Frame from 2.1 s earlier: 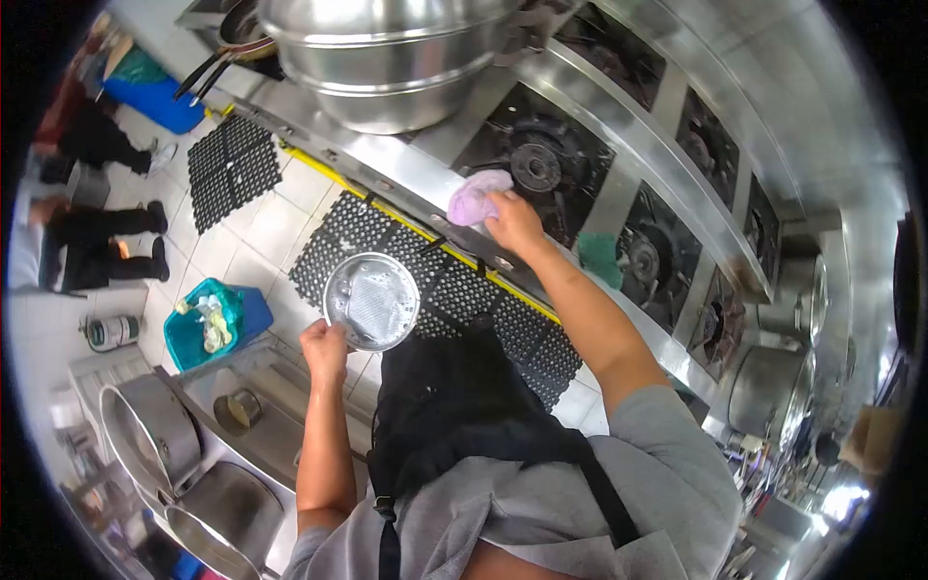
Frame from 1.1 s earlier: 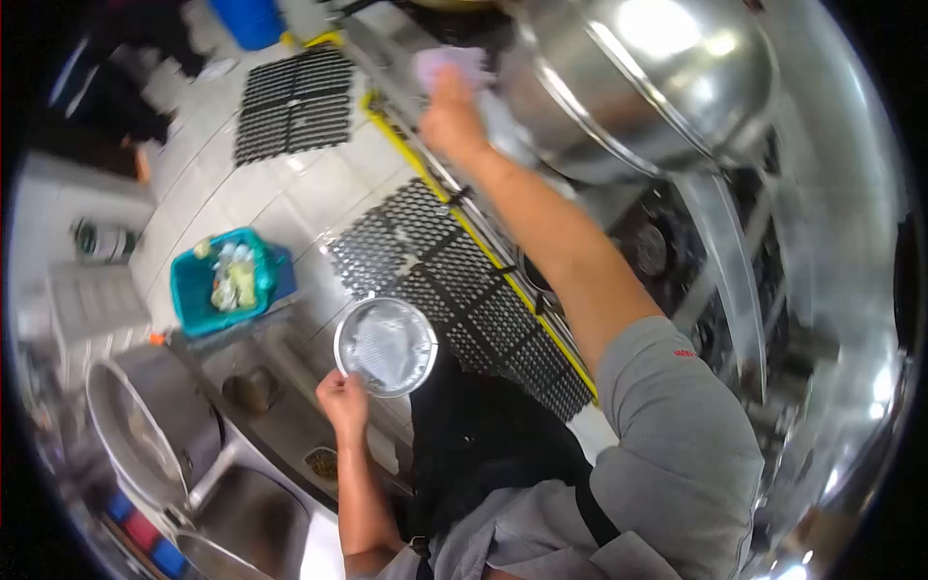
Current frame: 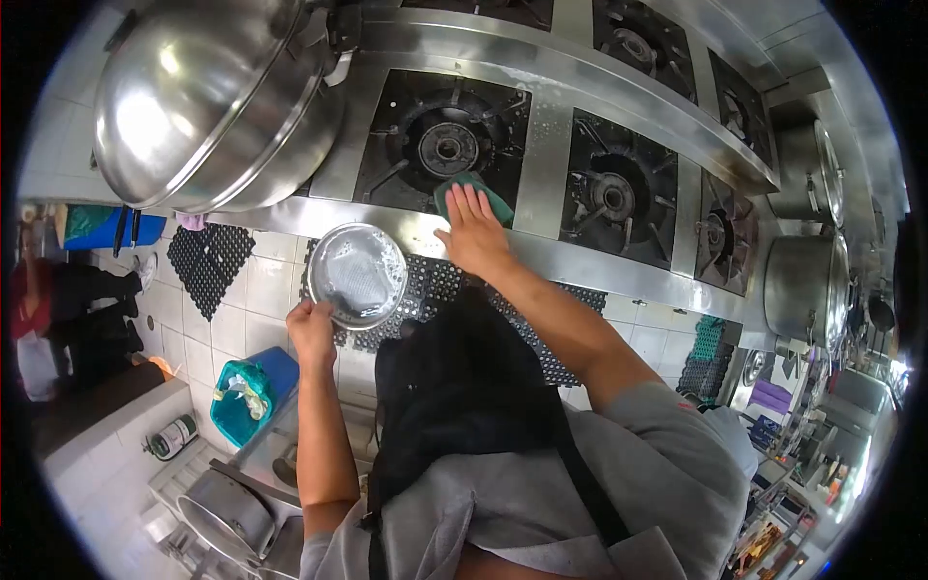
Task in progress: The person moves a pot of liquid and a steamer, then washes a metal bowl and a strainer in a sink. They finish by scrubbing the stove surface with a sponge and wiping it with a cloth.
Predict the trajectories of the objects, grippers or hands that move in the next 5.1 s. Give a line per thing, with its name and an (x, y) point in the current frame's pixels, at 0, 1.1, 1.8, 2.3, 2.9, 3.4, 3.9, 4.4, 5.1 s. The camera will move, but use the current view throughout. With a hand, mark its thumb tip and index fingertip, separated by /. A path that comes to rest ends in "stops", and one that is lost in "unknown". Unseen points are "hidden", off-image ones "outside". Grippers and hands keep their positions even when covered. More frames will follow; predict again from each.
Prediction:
small metal pot of soapy water: (357, 275) (268, 303) (335, 253) (489, 207) (548, 179) (539, 188) stops
green scouring pad: (474, 199) (417, 191) (557, 262) (586, 159) (538, 166) (472, 72) (389, 89) (391, 84) (428, 74)
left hand: (325, 305)/(328, 308) (237, 317)/(232, 331) (293, 264)/(292, 277) (443, 208)/(444, 221) (515, 178)/(512, 191) (305, 348)/(312, 351) (366, 447)/(375, 446) (334, 431)/(341, 430) (341, 437)/(347, 439)
right hand: (441, 234)/(449, 198) (349, 213)/(392, 178) (565, 279)/(569, 263) (596, 144)/(593, 131) (548, 170)/(554, 156) (459, 62)/(458, 53) (393, 104)/(382, 97) (395, 102)/(393, 92) (435, 88)/(407, 80)

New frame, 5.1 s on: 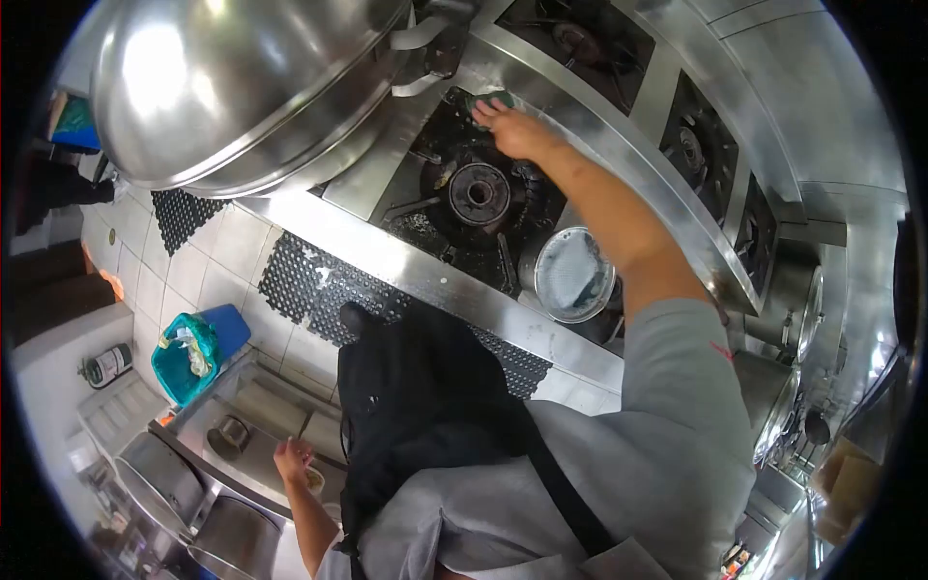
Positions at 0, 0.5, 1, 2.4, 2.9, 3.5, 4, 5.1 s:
green scouring pad: (490, 106) (462, 126) (454, 103) (538, 130) (569, 192) (485, 182) (394, 179) (649, 265)
left hand: (293, 440)/(298, 441) (315, 426)/(319, 428) (311, 423)/(315, 425) (247, 379)/(251, 382) (248, 364)/(253, 367) (221, 349)/(225, 350) (232, 335)/(234, 339) (320, 417)/(326, 421)
right hand: (494, 129)/(469, 106) (460, 107)/(448, 87) (443, 125)/(447, 104) (539, 155)/(532, 132) (568, 204)/(567, 201) (470, 114)/(471, 107) (398, 215)/(385, 188) (658, 268)/(660, 247)

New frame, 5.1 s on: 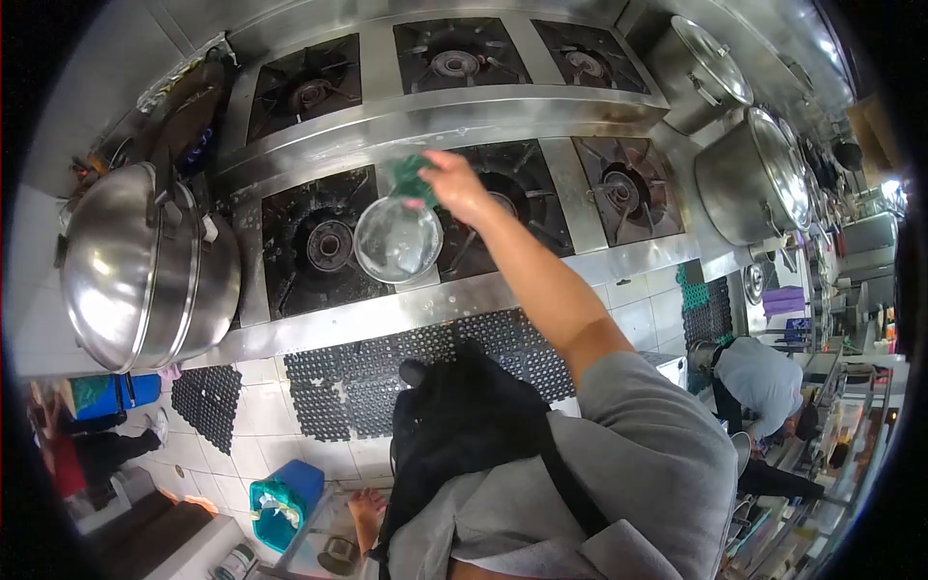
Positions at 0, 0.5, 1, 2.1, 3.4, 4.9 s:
green scouring pad: (413, 177) (449, 155) (510, 139) (552, 179) (480, 293) (464, 242)
left hand: (362, 487)/(372, 489) (361, 478)/(366, 481) (452, 477)/(451, 476) (414, 456)/(416, 456) (356, 490)/(359, 489) (383, 272)/(385, 278)
right hand: (421, 171)/(406, 158) (462, 164)/(442, 155) (524, 151)/(509, 136) (572, 201)/(554, 184) (486, 313)/(479, 292) (478, 245)/(474, 226)

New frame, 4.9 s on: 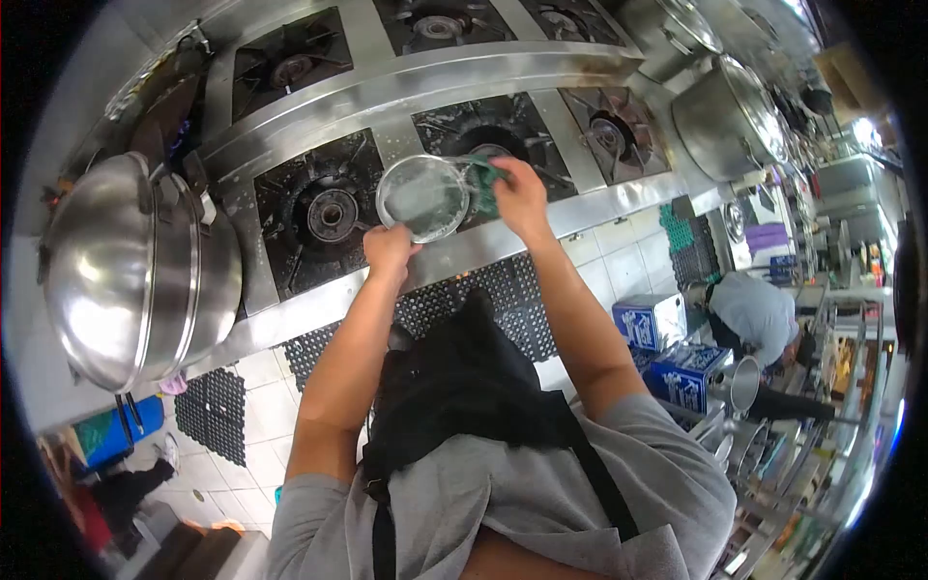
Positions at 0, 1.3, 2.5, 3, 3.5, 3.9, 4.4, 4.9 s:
small metal pot of soapy water: (422, 200) (374, 189) (412, 198) stops
green scouring pad: (486, 183) (440, 206) (451, 154) (592, 182) (551, 106) (594, 209) (453, 275) (688, 184)
left hand: (403, 225)/(405, 231) (348, 210)/(354, 212) (388, 218)/(391, 229) (409, 386)/(413, 390) (444, 426)/(447, 428) (423, 458)/(423, 459) (415, 482)/(419, 483) (504, 449)/(502, 449)
right hand: (500, 184)/(495, 166) (451, 228)/(445, 214) (457, 149)/(449, 140) (592, 195)/(585, 178) (555, 122)/(543, 105) (587, 227)/(586, 206) (471, 295)/(447, 279) (678, 196)/(680, 182)

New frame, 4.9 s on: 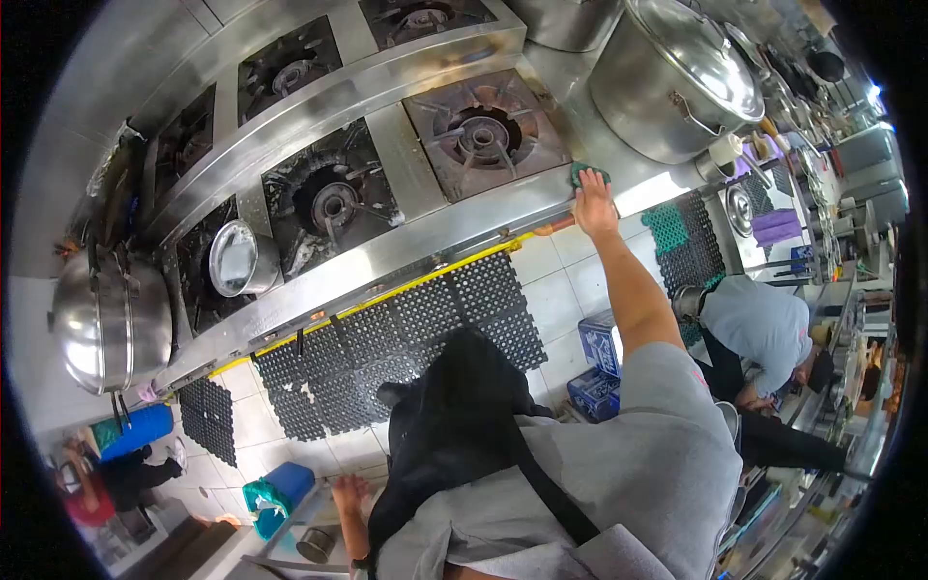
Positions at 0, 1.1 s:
green scouring pad: (587, 177) (429, 160)
left hand: (357, 481)/(358, 480) (376, 479)/(382, 477)
right hand: (572, 196)/(574, 176) (437, 139)/(438, 146)

